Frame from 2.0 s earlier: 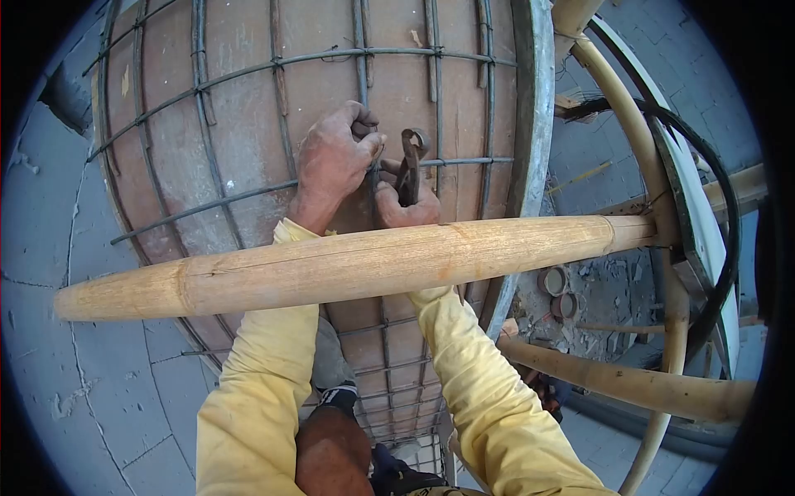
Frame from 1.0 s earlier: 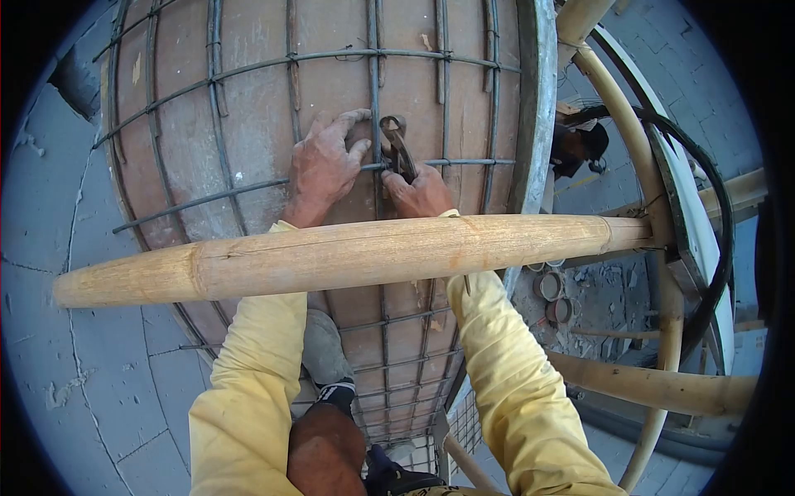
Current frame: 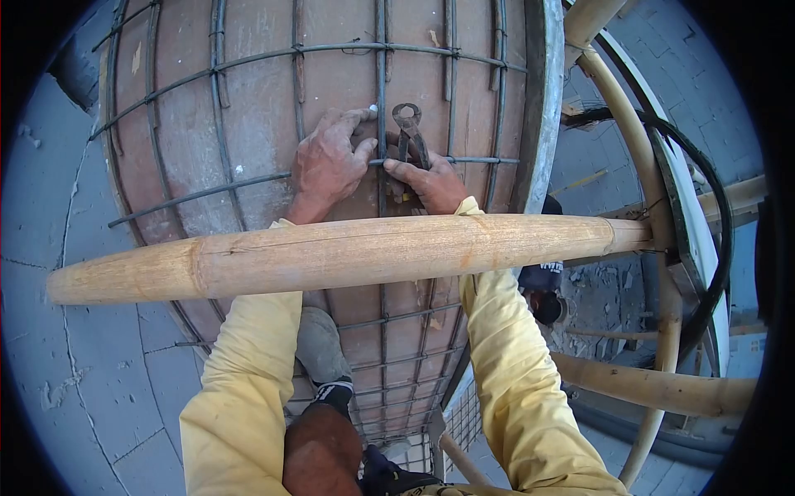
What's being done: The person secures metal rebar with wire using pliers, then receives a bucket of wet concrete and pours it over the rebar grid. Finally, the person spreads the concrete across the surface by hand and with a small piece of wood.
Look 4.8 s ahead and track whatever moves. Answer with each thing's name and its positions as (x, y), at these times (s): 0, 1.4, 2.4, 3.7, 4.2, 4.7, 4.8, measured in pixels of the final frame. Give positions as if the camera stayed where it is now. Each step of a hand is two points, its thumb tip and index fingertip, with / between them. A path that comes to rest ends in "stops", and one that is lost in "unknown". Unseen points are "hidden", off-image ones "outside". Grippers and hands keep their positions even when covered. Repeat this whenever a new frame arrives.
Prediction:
metal tying pliers: (411, 139) (418, 142) (439, 160) (419, 125) (429, 172) (467, 302) (472, 322)
thin tie wire: (379, 159) (385, 159) (392, 166) (394, 160) (390, 177) (398, 188) (397, 189)
left hand: (370, 142)/(365, 115) (366, 148)/(365, 136) (378, 151)/(360, 134) (382, 161)/(376, 133) (382, 161)/(378, 140) stops
right hand: (390, 164)/(389, 169) (398, 173)/(402, 164) (405, 185)/(413, 190) (416, 148)/(426, 145) (400, 199)/(400, 198) (454, 277)/(456, 252) (461, 331)/(464, 309)

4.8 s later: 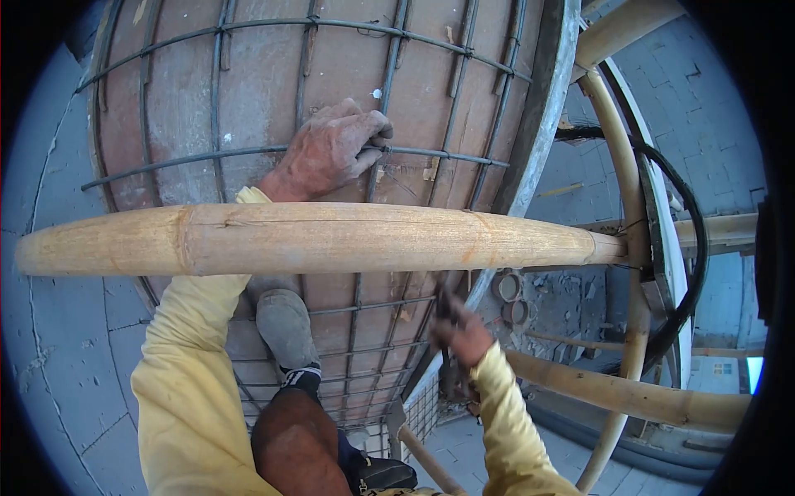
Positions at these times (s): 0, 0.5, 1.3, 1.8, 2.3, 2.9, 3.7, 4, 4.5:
metal tying pliers: (447, 316) (651, 209) (432, 116) (427, 141) (447, 151) (437, 150) (440, 153) (444, 154) (441, 147)
thin tie wire: (393, 177) (387, 175) (389, 173) (386, 171) (383, 150) stops
left hand: (376, 151)/(381, 128) (374, 153)/(374, 136) (372, 153)/(365, 128) (370, 154)/(366, 127) (372, 152)/(368, 134) (373, 152)/(368, 136) (368, 150)/(367, 129) (387, 191)/(385, 175) (406, 145)/(452, 169)
right hand: (437, 325)/(440, 303) (625, 298)/(637, 251) (464, 158)/(442, 144) (471, 152)/(445, 117) (489, 160)/(486, 145) (481, 170)/(480, 117) (493, 198)/(504, 170) (484, 185)/(504, 144) (476, 163)/(499, 146)

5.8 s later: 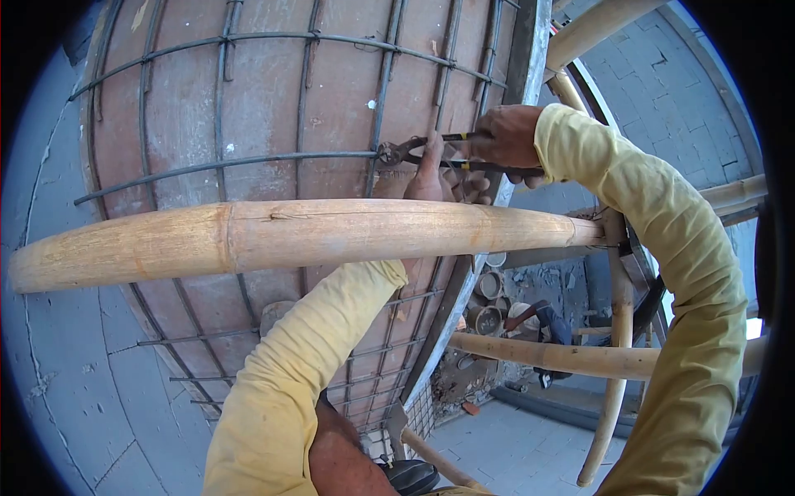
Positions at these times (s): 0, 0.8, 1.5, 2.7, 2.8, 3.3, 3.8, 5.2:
metal tying pliers: (445, 151) (455, 160) (505, 80) (413, 339) (427, 334) (438, 234) (425, 250) (407, 256)
thin tie wire: (381, 157) (386, 158) (366, 88) (391, 312) (388, 308) (409, 213) (395, 244) (379, 243)
left hand: (432, 137)/(467, 154) (418, 147)/(441, 175) (331, 102)/(357, 110) (402, 320)/(409, 321) (405, 315)/(413, 316) (366, 270)/(357, 259) (357, 258)/(345, 245) (356, 258)/(344, 242)
right hand: (466, 161)/(498, 173) (476, 151)/(504, 171) (582, 110)/(585, 105) (397, 347)/(400, 334) (403, 336)/(403, 327) (427, 244)/(433, 234) (399, 262)/(394, 252) (399, 268)/(387, 257)

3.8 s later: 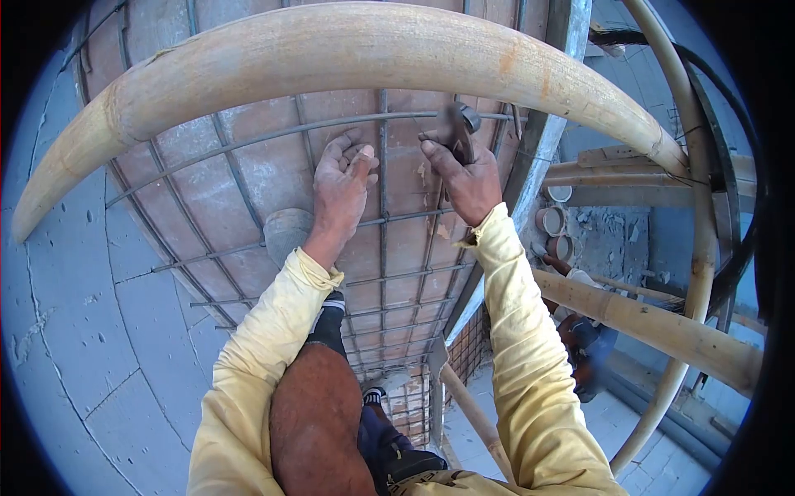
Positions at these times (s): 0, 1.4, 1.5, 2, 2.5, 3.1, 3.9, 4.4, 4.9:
metal tying pliers: (462, 136) (440, 145) (439, 135) (447, 146) (446, 155) (459, 131) (448, 138) (432, 136) (435, 130)
thin tie wire: (420, 126) (401, 128) (399, 108) (402, 127) (404, 130) (408, 106) (401, 108) (394, 113) (393, 113)
right hand: (425, 150)/(421, 138) (428, 160)/(414, 147) (430, 153)/(416, 142) (425, 154)/(416, 153) (423, 156)/(417, 154) (436, 120)/(440, 113) (418, 128)/(418, 117) (408, 121)/(407, 118) (411, 124)/(410, 123)

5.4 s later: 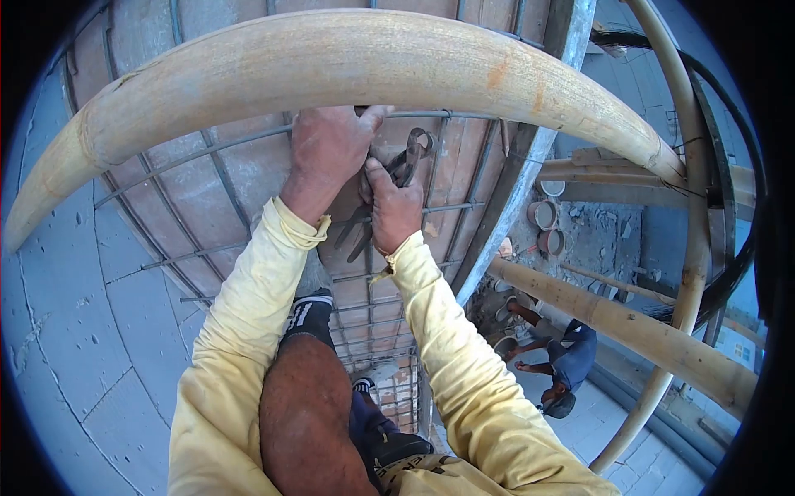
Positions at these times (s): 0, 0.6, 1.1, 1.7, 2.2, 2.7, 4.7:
metal tying pliers: (397, 171) (437, 127) (446, 127) (447, 286) (493, 263) (423, 177) (398, 221)
thin tie wire: (371, 143) (393, 126) (393, 125) (392, 148) (392, 148) (382, 134) hidden
left hand: (379, 114)/(365, 103) (374, 140)/(376, 121) (371, 133)/(381, 100) (352, 135)/(357, 103) (357, 129)/(366, 111) (362, 125)/(358, 109) (350, 139)/(372, 126)
right hand: (373, 162)/(363, 164) (403, 138)/(400, 127) (416, 127)/(419, 119) (441, 284)/(444, 266) (490, 279)/(490, 259) (425, 219)/(419, 185) (382, 252)/(389, 240)

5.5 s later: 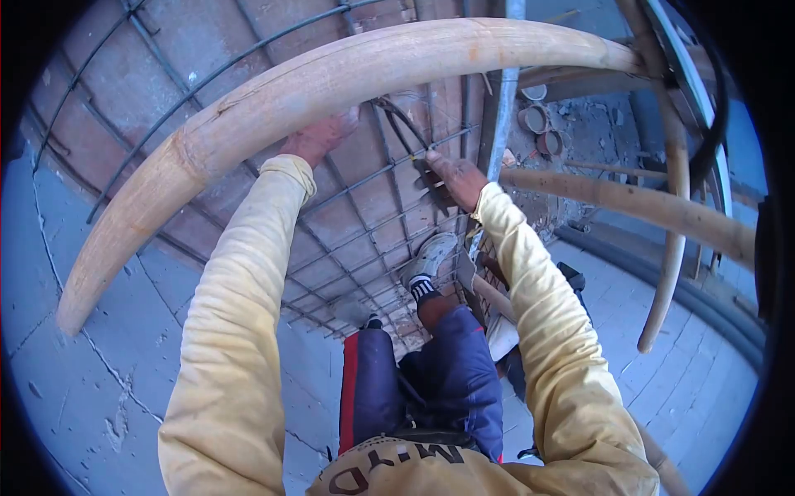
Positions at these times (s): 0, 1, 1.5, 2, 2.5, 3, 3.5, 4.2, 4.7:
metal tying pliers: (410, 139) (409, 147) (378, 108) (391, 134) (399, 150) (403, 137) (390, 140) (488, 201) (428, 117)
thin tie wire: hidden hidden (367, 95) (362, 112) (372, 111) (379, 105) (373, 102) (355, 106) (339, 109)
left hand: (356, 94)/(352, 84) (348, 103)/(344, 86) (372, 73)/(354, 76) (352, 69)/(347, 69) (378, 98)/(384, 116) (398, 102)/(400, 121) (370, 90)/(385, 110) (371, 115)/(375, 122) (363, 101)/(372, 105)
right hand: (424, 168)/(420, 165) (434, 151)/(404, 182) (407, 180)/(408, 181) (422, 199)/(420, 180) (423, 184)/(415, 174) (436, 189)/(432, 174) (429, 200)/(416, 199) (479, 218)/(472, 211) (403, 194)/(398, 171)

